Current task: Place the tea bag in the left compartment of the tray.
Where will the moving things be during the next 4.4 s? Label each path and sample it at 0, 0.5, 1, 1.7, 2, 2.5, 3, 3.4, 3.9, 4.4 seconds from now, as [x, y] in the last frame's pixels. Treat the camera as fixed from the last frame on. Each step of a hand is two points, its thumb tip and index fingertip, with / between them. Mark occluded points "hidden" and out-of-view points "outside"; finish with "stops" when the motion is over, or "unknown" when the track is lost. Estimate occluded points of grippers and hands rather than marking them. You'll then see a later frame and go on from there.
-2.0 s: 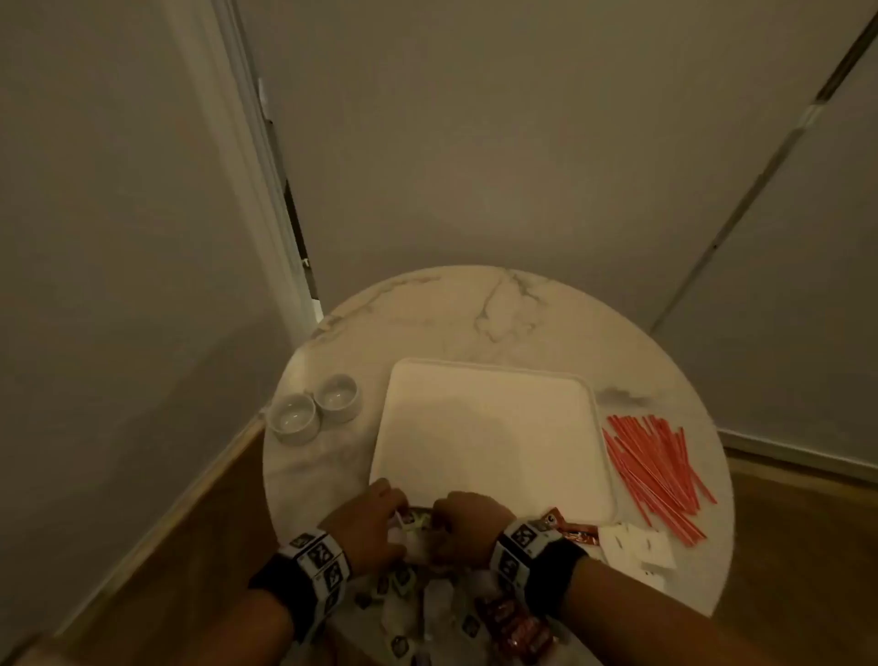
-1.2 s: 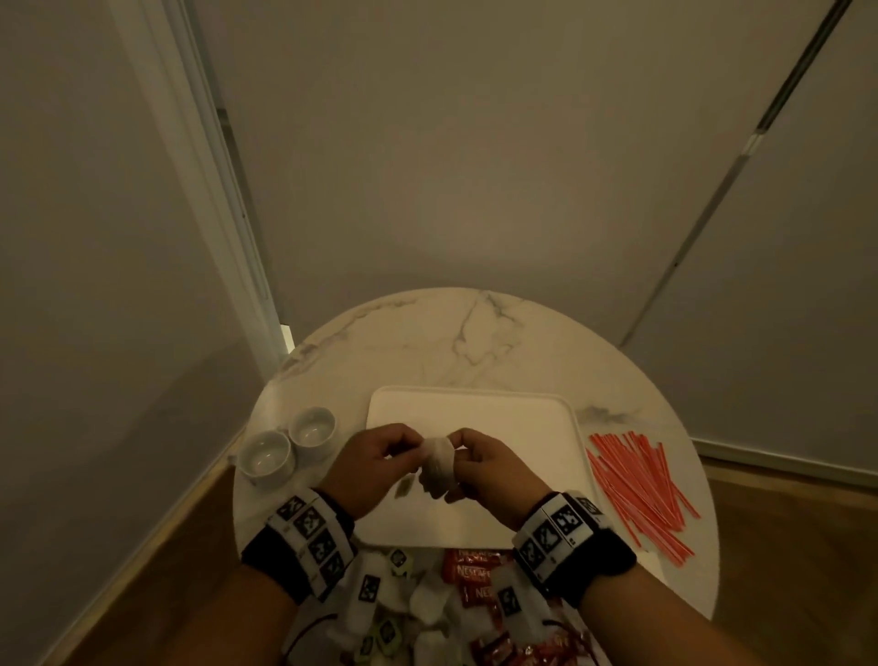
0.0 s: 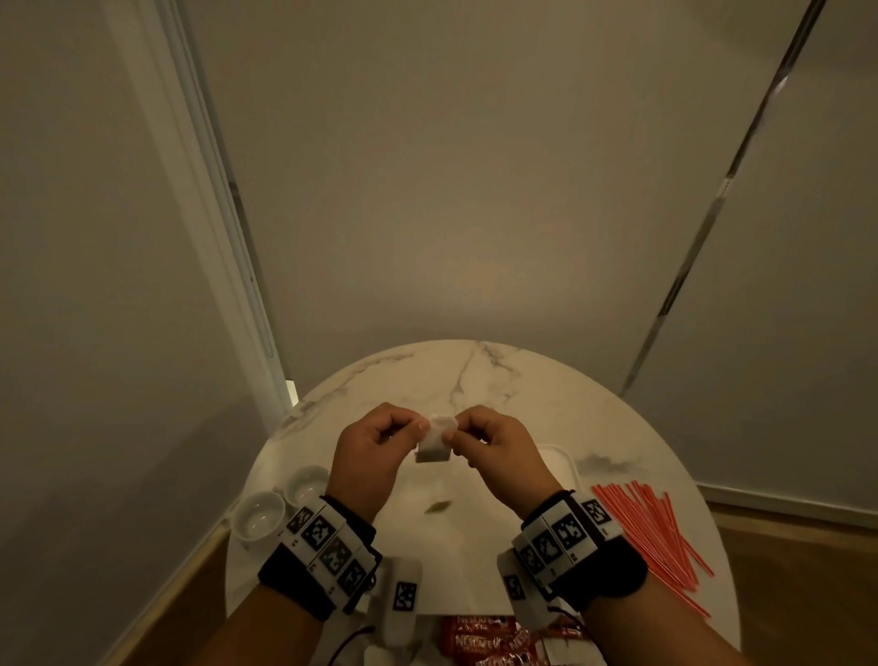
white tea bag with green tag: [435, 439] [431, 421] [416, 437] [414, 409] [405, 397] [423, 438] [417, 440] [410, 436] [408, 444] [392, 428]
left hand: [417, 424]/[424, 430] [414, 421]/[421, 425] [404, 409]/[419, 420] [404, 381]/[420, 379] [391, 374]/[405, 373] [413, 421]/[428, 428] [409, 415]/[421, 423] [396, 415]/[403, 423] [403, 417]/[419, 425] [386, 426]/[400, 423]
right hand: [447, 433]/[450, 442] [435, 436]/[438, 438] [420, 454]/[421, 444] [418, 474]/[409, 439] [424, 488]/[407, 489] [450, 397]/[448, 399] [429, 391]/[421, 378] [422, 419]/[417, 419] [416, 414]/[410, 411] [395, 408]/[388, 408]

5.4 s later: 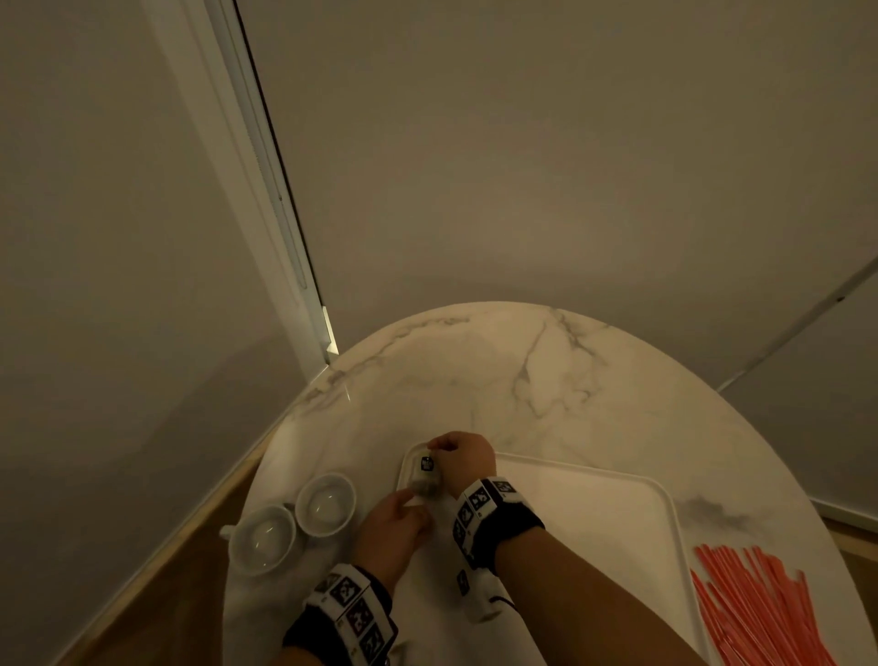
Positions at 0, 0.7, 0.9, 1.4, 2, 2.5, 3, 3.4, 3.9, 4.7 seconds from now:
white tea bag with green tag: hidden hidden hidden hidden hidden hidden hidden hidden outside [490, 654]
white tea bag with green tag: hidden hidden hidden hidden hidden hidden hidden hidden outside [411, 636]
left hand: [427, 519]/[416, 493] [425, 512]/[433, 488] [422, 515]/[431, 482] [417, 526]/[433, 482] [412, 527]/[425, 480] [416, 527]/[426, 485] outside outside outside [466, 622]/[476, 640]
right hand: [437, 453]/[427, 448] [449, 461]/[441, 452] [443, 468]/[427, 452] [426, 460]/[423, 446] [436, 452]/[438, 442] [450, 481]/[450, 470] outside outside outside outside

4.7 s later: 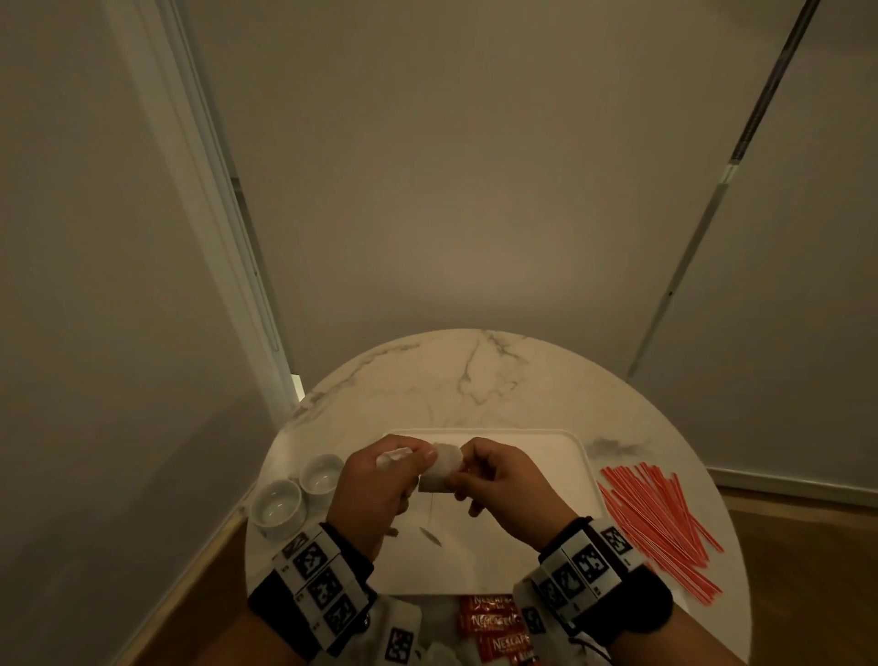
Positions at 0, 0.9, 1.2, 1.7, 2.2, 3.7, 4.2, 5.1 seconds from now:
white tea bag with green tag: [439, 467] [440, 447] [442, 456] [444, 479] [450, 484] [445, 458] [434, 461] [418, 449]
white tea bag with green tag: [392, 459] [416, 515] [404, 485] [383, 432] [393, 458] [397, 443] [390, 452] [376, 495]
left hand: [422, 446]/[429, 454] [437, 477]/[453, 494] [453, 501]/[450, 495] [422, 435]/[429, 429] [427, 448]/[437, 439] [420, 432]/[430, 456] [417, 444]/[419, 462] [391, 494]/[396, 482]
right hand: [450, 480]/[457, 480] [451, 445]/[460, 449] [452, 453]/[464, 456] [456, 472]/[453, 471] [461, 454]/[459, 472] [454, 428]/[433, 425] [438, 441]/[437, 443] [427, 439]/[429, 442]

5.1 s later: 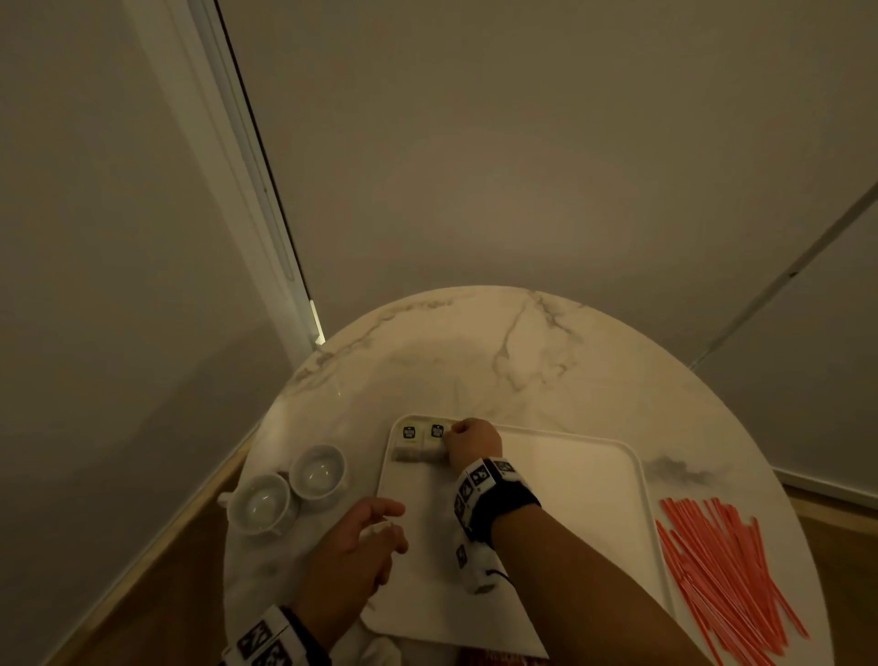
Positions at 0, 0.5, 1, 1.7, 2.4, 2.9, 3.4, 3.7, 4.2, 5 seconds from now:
white tea bag with green tag: [376, 529] [382, 489] [391, 465] [395, 466] [393, 459] [421, 447] [476, 483] [505, 491] [490, 516] [514, 614]
left hand: [395, 529]/[403, 514] [392, 492]/[413, 477] [401, 465]/[416, 456] [403, 465]/[418, 462] [417, 465]/[427, 470] [444, 424]/[465, 399] [445, 485]/[452, 508] [469, 523]/[458, 508] [489, 559]/[474, 547] [446, 463]/[474, 457]
right hand: [449, 432]/[450, 433] [428, 453]/[435, 437] [440, 454]/[436, 444] [447, 452]/[438, 442] [439, 449]/[441, 433] [433, 449]/[428, 452] [492, 520]/[490, 493] [521, 523]/[512, 505] [514, 516]/[500, 523] [492, 532]/[477, 561]

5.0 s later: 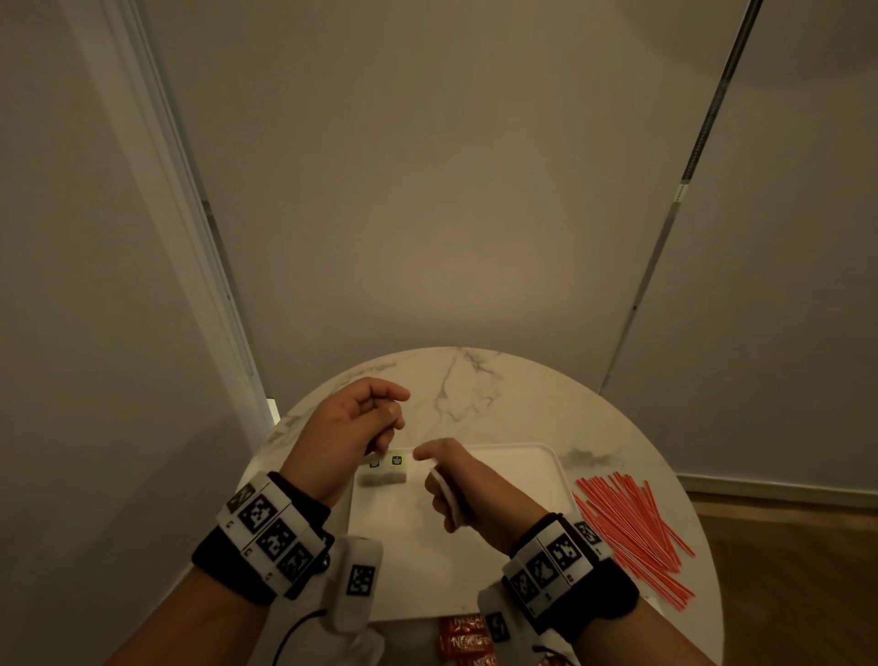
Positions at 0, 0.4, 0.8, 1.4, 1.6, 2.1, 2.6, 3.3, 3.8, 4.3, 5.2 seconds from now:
white tea bag with green tag: [444, 496] [425, 503] [443, 442] [439, 453] [431, 474] [436, 478] [439, 464] [430, 468] [421, 467] stops
left hand: [391, 408]/[406, 400] [395, 414]/[406, 404] [434, 504]/[427, 485] [416, 489]/[423, 481] [410, 454]/[423, 444] [427, 443]/[439, 435] [417, 445]/[434, 428] [421, 456]/[428, 457] [419, 464]/[426, 457] [416, 464]/[422, 460] [398, 489]/[398, 470]
right hand: [425, 450]/[420, 476] [424, 478]/[427, 479] [453, 423]/[458, 432] [447, 433]/[450, 439] [436, 452]/[437, 456] [439, 453]/[433, 463] [447, 445]/[439, 448] [440, 473]/[437, 468] [430, 466]/[423, 471] [430, 465]/[423, 468] [429, 459]/[425, 459]

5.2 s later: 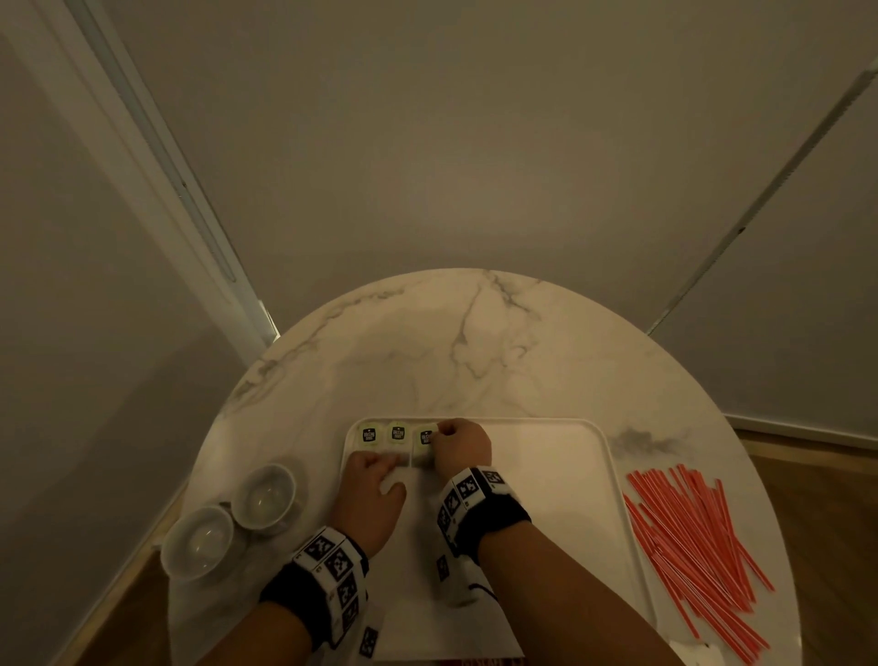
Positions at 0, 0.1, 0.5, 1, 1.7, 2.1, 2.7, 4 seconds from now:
white tea bag: hidden hidden hidden hidden hidden outside outside [388, 640]
left hand: [398, 480]/[399, 451] [399, 483]/[399, 454] [397, 490]/[400, 458] [400, 489]/[398, 458] [368, 654]/[376, 635] outside outside/[358, 662] [380, 600]/[372, 606]
right hand: [440, 434]/[435, 430] [439, 433]/[436, 428] [427, 454]/[439, 429] [435, 458]/[428, 438] outside/[398, 653] outside outside/[377, 646] outside

